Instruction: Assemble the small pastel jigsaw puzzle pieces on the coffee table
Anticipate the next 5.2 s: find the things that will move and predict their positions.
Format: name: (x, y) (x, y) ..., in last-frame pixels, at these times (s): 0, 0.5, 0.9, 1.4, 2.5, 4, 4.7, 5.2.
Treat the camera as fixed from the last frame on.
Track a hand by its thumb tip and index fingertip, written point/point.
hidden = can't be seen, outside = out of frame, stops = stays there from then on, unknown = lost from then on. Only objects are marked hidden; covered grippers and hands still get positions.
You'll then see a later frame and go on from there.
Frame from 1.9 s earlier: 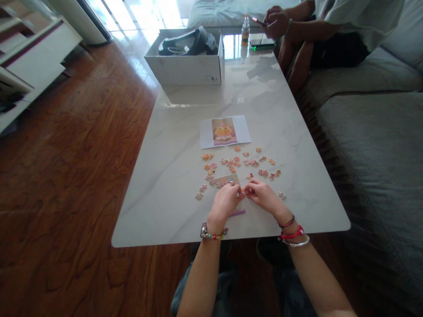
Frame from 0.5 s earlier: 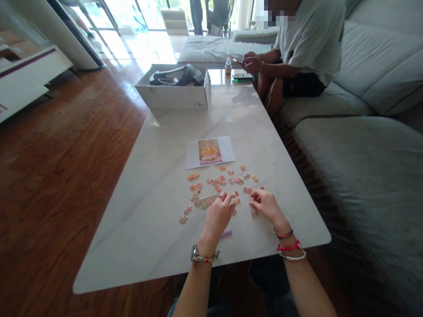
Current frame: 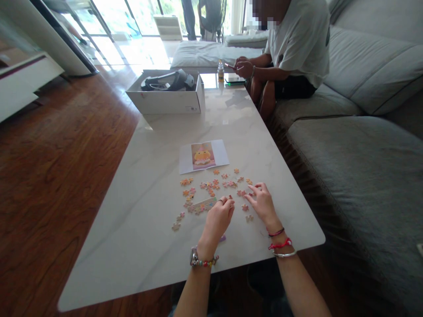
pink patterned puzzle piece: (244, 193) (244, 195) (226, 208) (226, 209) (225, 206) (221, 208) (228, 204) (229, 216)
left hand: (233, 207)/(235, 207) (221, 208)/(223, 205) (223, 209)/(225, 210) (225, 214)/(226, 213) (224, 218)/(220, 215) (221, 218)/(219, 214) (221, 216)/(221, 214) (224, 218)/(225, 215)
right hand: (248, 195)/(248, 188) (244, 198)/(243, 195) (227, 214)/(228, 210) (227, 213)/(227, 206) (228, 205)/(224, 205) (226, 212)/(220, 216) (233, 209)/(226, 205) (231, 223)/(226, 221)

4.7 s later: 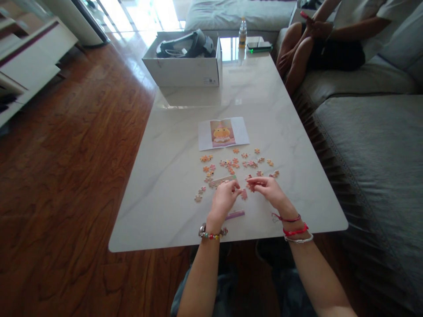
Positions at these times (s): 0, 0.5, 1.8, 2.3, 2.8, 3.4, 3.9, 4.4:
pink patterned puzzle piece: (249, 181) (248, 192) (249, 191) (248, 191) (248, 192) (265, 188) stops
pink and orange puzzle piece: hidden hidden hidden hidden (271, 177) (269, 176) (268, 180) (249, 187)
right hand: (253, 187)/(246, 182) (250, 199)/(246, 197) (252, 196)/(249, 199) (254, 196)/(250, 199) (250, 201)/(247, 198) (272, 180)/(267, 178) (268, 183)/(265, 183) (252, 198)/(246, 193)

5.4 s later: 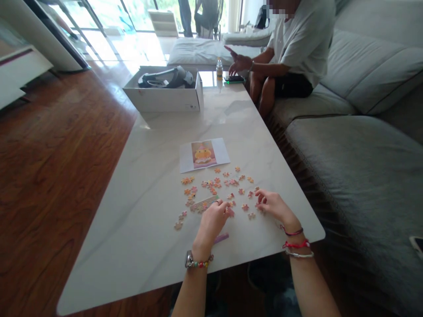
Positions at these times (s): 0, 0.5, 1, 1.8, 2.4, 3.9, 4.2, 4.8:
pink and orange puzzle piece: (256, 193) (250, 197) (240, 205) (235, 216) (239, 213) (252, 200) hidden hidden
left hand: (228, 212)/(230, 211) (230, 212)/(232, 212) (232, 212)/(234, 206) (229, 215)/(230, 214) (231, 215)/(230, 213) (231, 207)/(231, 204) (245, 201)/(245, 197) (231, 197)/(230, 192)
right hand: (260, 205)/(256, 199) (249, 201)/(249, 198) (241, 208)/(241, 206) (239, 219)/(238, 218) (243, 213)/(239, 214) (253, 199)/(251, 198) (266, 186)/(264, 185) (251, 194)/(249, 192)

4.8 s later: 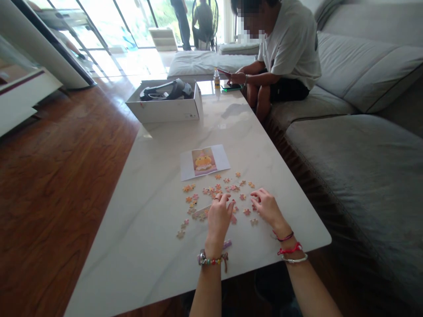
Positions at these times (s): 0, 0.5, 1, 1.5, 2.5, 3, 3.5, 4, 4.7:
pastel puzzle piece: hidden (238, 185) (234, 184) (223, 175) (239, 209) (247, 206) (232, 214) (236, 210) hidden
left hand: (233, 203)/(232, 198) (225, 204)/(225, 200) (220, 208)/(222, 206) (221, 182)/(222, 182) (230, 224)/(228, 222) (227, 220)/(226, 216) (233, 227)/(231, 221) (231, 223)/(230, 223) (228, 224)/(232, 218)
right hand: (253, 199)/(250, 197) (238, 191)/(236, 184) (234, 190)/(233, 190) (224, 176)/(225, 174) (242, 211)/(244, 210) (249, 209)/(248, 208) (239, 222)/(234, 216) (239, 215)/(238, 215) (235, 204)/(234, 204)

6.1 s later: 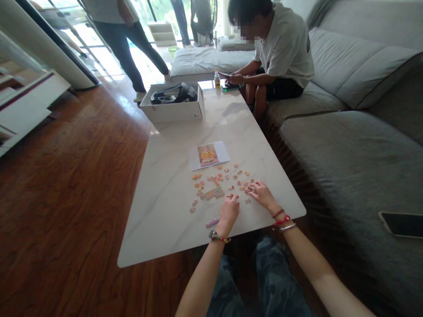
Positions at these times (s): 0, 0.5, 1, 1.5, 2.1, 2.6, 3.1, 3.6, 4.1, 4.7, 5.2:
small pink puzzle piece: hidden hidden hidden (246, 192) (244, 193) (231, 194) (232, 195) (230, 195) (230, 194) (230, 194) (239, 194)
left hand: (238, 204)/(239, 199) (229, 201)/(229, 198) (224, 205)/(224, 198) (230, 203)/(230, 202) (229, 201)/(228, 196) (230, 202)/(229, 202) (231, 204)/(228, 202) (230, 205)/(228, 202) (230, 205)/(228, 202) stops
right hand: (249, 193)/(249, 190) (250, 192)/(250, 190) (248, 195)/(246, 189) (255, 190)/(254, 186) (243, 197)/(243, 194) (232, 194)/(233, 195) (233, 196)/(232, 195) (232, 195)/(231, 196) (231, 195)/(230, 196) (232, 194)/(230, 194) (241, 190)/(238, 187)

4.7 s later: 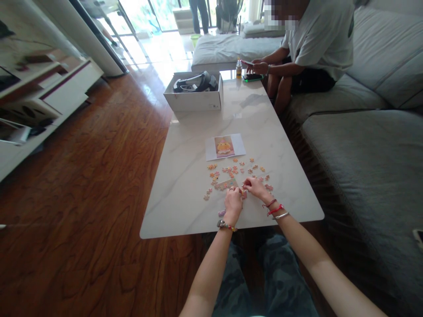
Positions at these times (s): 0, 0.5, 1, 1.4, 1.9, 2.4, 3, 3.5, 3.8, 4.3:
small pink puzzle piece: (244, 187) (253, 188) hidden hidden hidden hidden hidden hidden hidden hidden
pastel pink puzzle piece: hidden hidden (246, 178) (244, 187) (247, 184) (270, 173) hidden hidden hidden hidden
pastel pink puzzle piece: hidden hidden hidden hidden hidden (262, 168) (253, 172) (241, 182) (241, 184) (241, 185)
left hand: (242, 197)/(241, 195) (242, 194)/(241, 195) (243, 195)/(241, 193) (244, 195)/(242, 194) (245, 195)/(241, 195) (252, 186)/(249, 182) (243, 192)/(241, 188) (243, 195)/(242, 194) stops
right hand: (245, 187)/(243, 186) (256, 184)/(253, 181) (247, 184)/(245, 182) (247, 188)/(244, 189) (248, 185)/(244, 186) (272, 174)/(270, 174) (253, 179)/(251, 177) (246, 187)/(238, 183) (246, 188)/(237, 184) (247, 189)/(240, 187)

